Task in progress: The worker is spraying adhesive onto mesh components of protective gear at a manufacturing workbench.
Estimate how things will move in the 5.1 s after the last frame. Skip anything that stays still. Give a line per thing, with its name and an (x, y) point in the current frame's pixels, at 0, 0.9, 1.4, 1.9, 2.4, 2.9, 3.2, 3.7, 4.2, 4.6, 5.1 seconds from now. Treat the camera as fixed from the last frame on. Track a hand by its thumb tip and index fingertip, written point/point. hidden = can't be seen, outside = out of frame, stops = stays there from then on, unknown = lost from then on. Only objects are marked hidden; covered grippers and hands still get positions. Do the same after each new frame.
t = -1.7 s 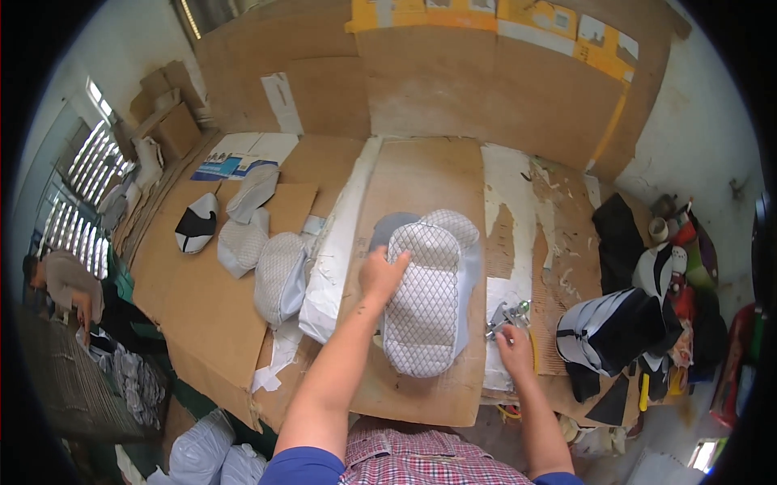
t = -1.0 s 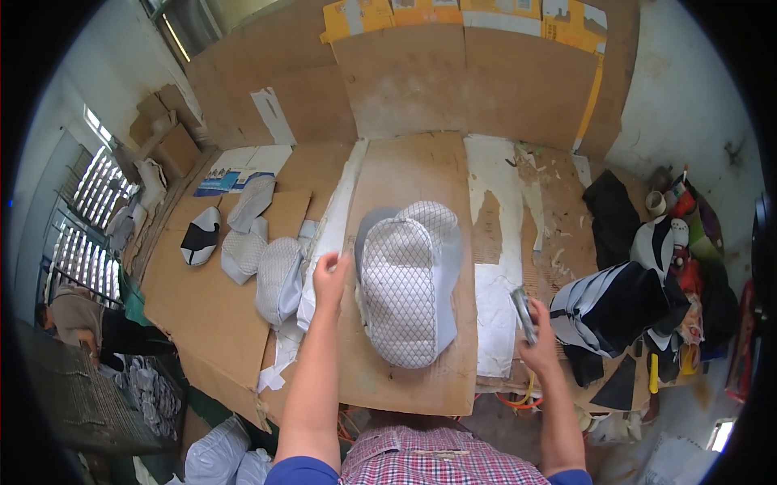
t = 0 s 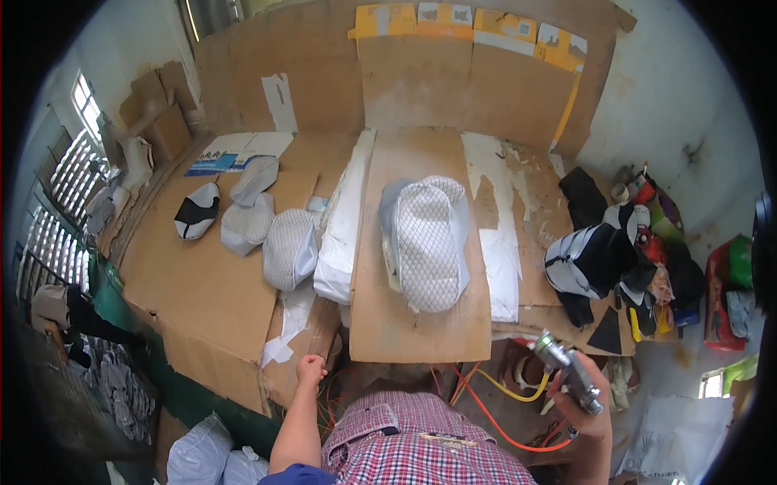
metal spray gun: (571, 370) (587, 405) (594, 385) (593, 386) (571, 359) (561, 359) (552, 343) (546, 367) (547, 353) (560, 342) (582, 388)
white quilted mesh cover: (429, 249) (429, 249) (423, 250) (416, 252) (212, 279) (212, 271) (212, 271) (212, 271) (212, 271) (212, 271) hidden
white quilted mesh cover: (449, 194) (449, 194) (449, 194) (449, 194) (449, 194) (414, 240) (436, 262) (451, 266) (417, 251) stops
left hand: (320, 361)/(321, 360) (301, 360)/(301, 359) (396, 294)/(394, 291) (380, 274)/(377, 275) (237, 271)/(235, 271) (390, 269)/(382, 267) (413, 295)/(398, 292) (440, 216)/(440, 206) (369, 205)/(358, 203) (327, 298)/(324, 296) (316, 334)/(315, 332)
right hand: (558, 394)/(567, 354) (565, 429)/(575, 392) (575, 409)/(589, 364) (577, 408)/(590, 361) (557, 377)/(568, 329) (552, 365)/(560, 324) (547, 348)/(554, 311) (553, 358)/(559, 328) (555, 349)/(556, 310) (560, 347)/(561, 312) (578, 405)/(583, 371)

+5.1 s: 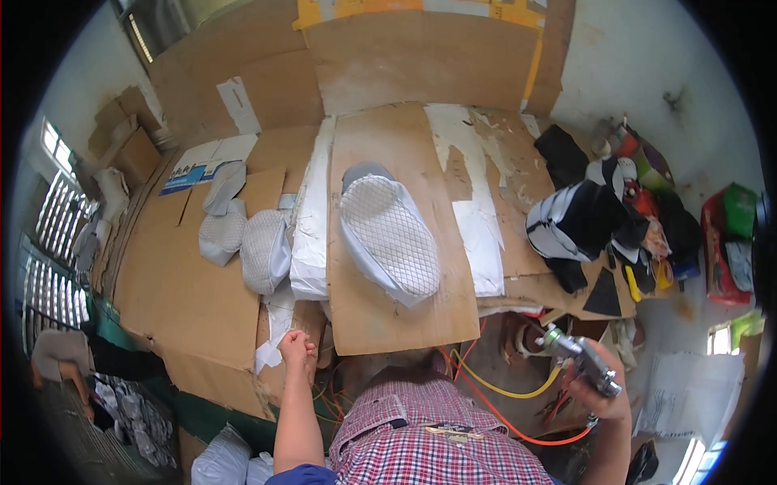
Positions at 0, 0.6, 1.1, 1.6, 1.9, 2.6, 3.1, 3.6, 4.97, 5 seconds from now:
metal spray gun: (583, 360) (581, 385) (576, 373) (578, 341) (574, 309) (506, 293) (463, 242) (437, 271) hidden hidden
white quilted mesh cover: (390, 239) (383, 238) (386, 239) (387, 237) (382, 239) (222, 355) hidden hidden (225, 361) (225, 361)
white mesh cover with black lining: (611, 172) (611, 172) (611, 172) (611, 172) (611, 172) (611, 172) (611, 172) (611, 172) (409, 271) (409, 270)
left hand: (304, 333)/(303, 331) (399, 287)/(397, 289) (352, 323)/(348, 319) (410, 286)/(409, 288) (391, 286)/(390, 284) (248, 357)/(254, 354) (273, 274)/(283, 274) (304, 237)/(314, 243) (387, 207)/(392, 231) (382, 206)/(389, 228)
right hand: (573, 388)/(576, 351) (583, 407)/(585, 370) (580, 392)/(576, 356) (570, 368)/(568, 329) (556, 348)/(559, 301) (491, 313)/(498, 279) (495, 235)/(503, 213) (615, 230)/(623, 213) (436, 233)/(420, 218) (436, 233)/(420, 221)

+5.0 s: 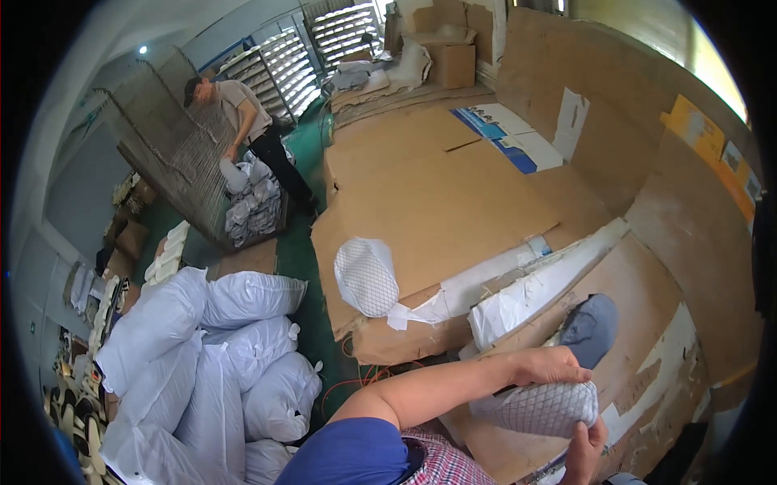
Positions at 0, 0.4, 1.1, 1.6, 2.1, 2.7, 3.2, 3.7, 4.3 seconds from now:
metal spray gun: hidden hidden (592, 484) outside outside outside outside outside outside
white mesh cover with black lining: (540, 407) (554, 388) (547, 381) (548, 390) (540, 396) (535, 405) (536, 392) stops
left hand: (592, 377)/(574, 390) (587, 336)/(591, 325) (506, 382)/(492, 367) (512, 409)/(511, 395) (509, 415)/(504, 403) (393, 361)/(394, 359) (500, 420)/(496, 415) (446, 370)/(447, 367) (495, 426)/(498, 421)
right hand: (583, 425)/(589, 402) (602, 411)/(617, 406) outside/(604, 480) outside outside outside outside outside outside

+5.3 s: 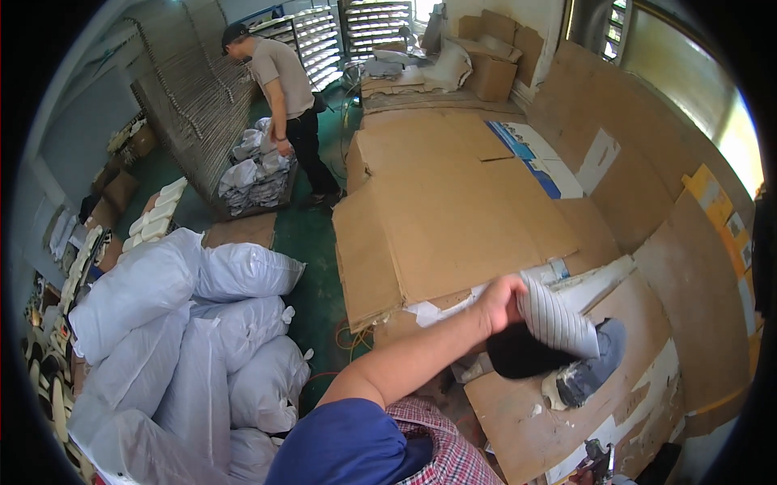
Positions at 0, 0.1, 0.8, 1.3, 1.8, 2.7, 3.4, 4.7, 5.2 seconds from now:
metal spray gun: (597, 462) (593, 449) (582, 439) (593, 448) stops
white mesh cover with black lining: (545, 327) (514, 262) (404, 199) (404, 199) (404, 199) hidden hidden hidden hidden
white mesh cover with black lining: outside outside outside outside outside outside (563, 372) (543, 401) (545, 392)
left hand: (522, 289)/(534, 286) (495, 238)/(504, 233) (455, 310)/(456, 312) (501, 341)/(502, 340) (580, 415)/(579, 413) outside/(656, 464) (525, 413)/(543, 406) (579, 357)/(588, 348) (582, 341)/(577, 324)
right hand: (592, 469)/(604, 451) (586, 459)/(598, 440) (574, 447)/(591, 426) (612, 474)/(626, 468) outside outside/(675, 483) (516, 446)/(515, 447) (565, 441)/(588, 435) (565, 424)/(584, 410)

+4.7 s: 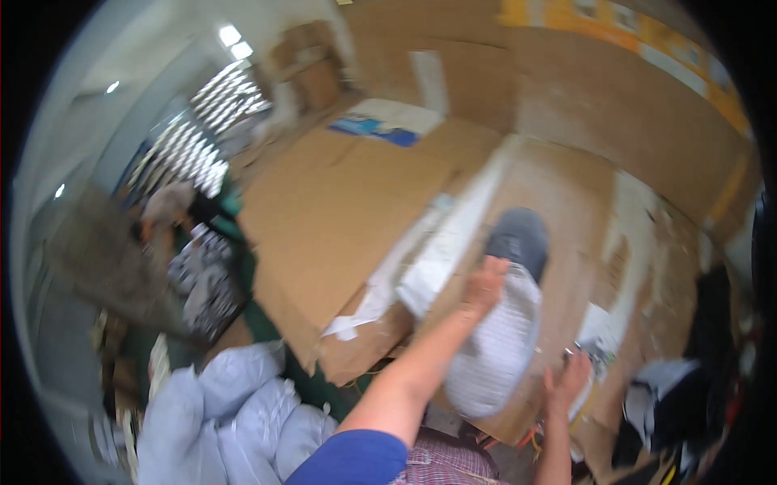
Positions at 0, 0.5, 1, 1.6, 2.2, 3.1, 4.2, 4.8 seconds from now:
metal spray gun: (592, 356) (592, 356) (592, 356) (596, 418) outside outside outside outside
white mesh cover with black lining: (495, 342) (489, 333) (495, 336) (497, 335) (504, 328) (510, 330) (505, 333) (455, 359)
left hand: (497, 278)/(502, 263) (484, 262)/(467, 248) (464, 330)/(448, 326) (470, 367)/(459, 360) (474, 379)/(468, 375) (409, 370)/(413, 369) (476, 388)/(476, 385) (419, 379)/(434, 367)
right hand: (548, 371)/(573, 351) (518, 359)/(529, 335) (515, 330)/(530, 306) (580, 432)/(606, 404) outside outside outside outside/(579, 454)

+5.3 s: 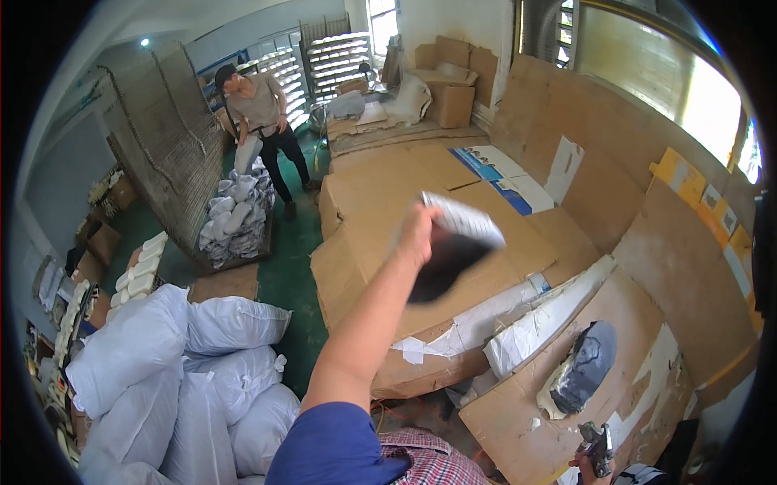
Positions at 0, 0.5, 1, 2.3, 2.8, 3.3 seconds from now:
metal spray gun: (596, 447) (593, 435) (595, 452) (595, 465) (597, 466) (594, 473)
white mesh cover with black lining: (453, 245) (350, 238) (350, 238) (350, 238) (350, 238) (379, 227)
left hand: (440, 211)/(443, 205) (443, 333)/(444, 335) (374, 430)/(371, 434) (407, 434)/(404, 436) (398, 405)/(399, 407) (372, 258)/(370, 256)
right hand: (585, 458)/(591, 443) (584, 441)/(594, 421) (584, 463)/(587, 454) (578, 484)/(603, 467) (564, 476)/(592, 458) outside

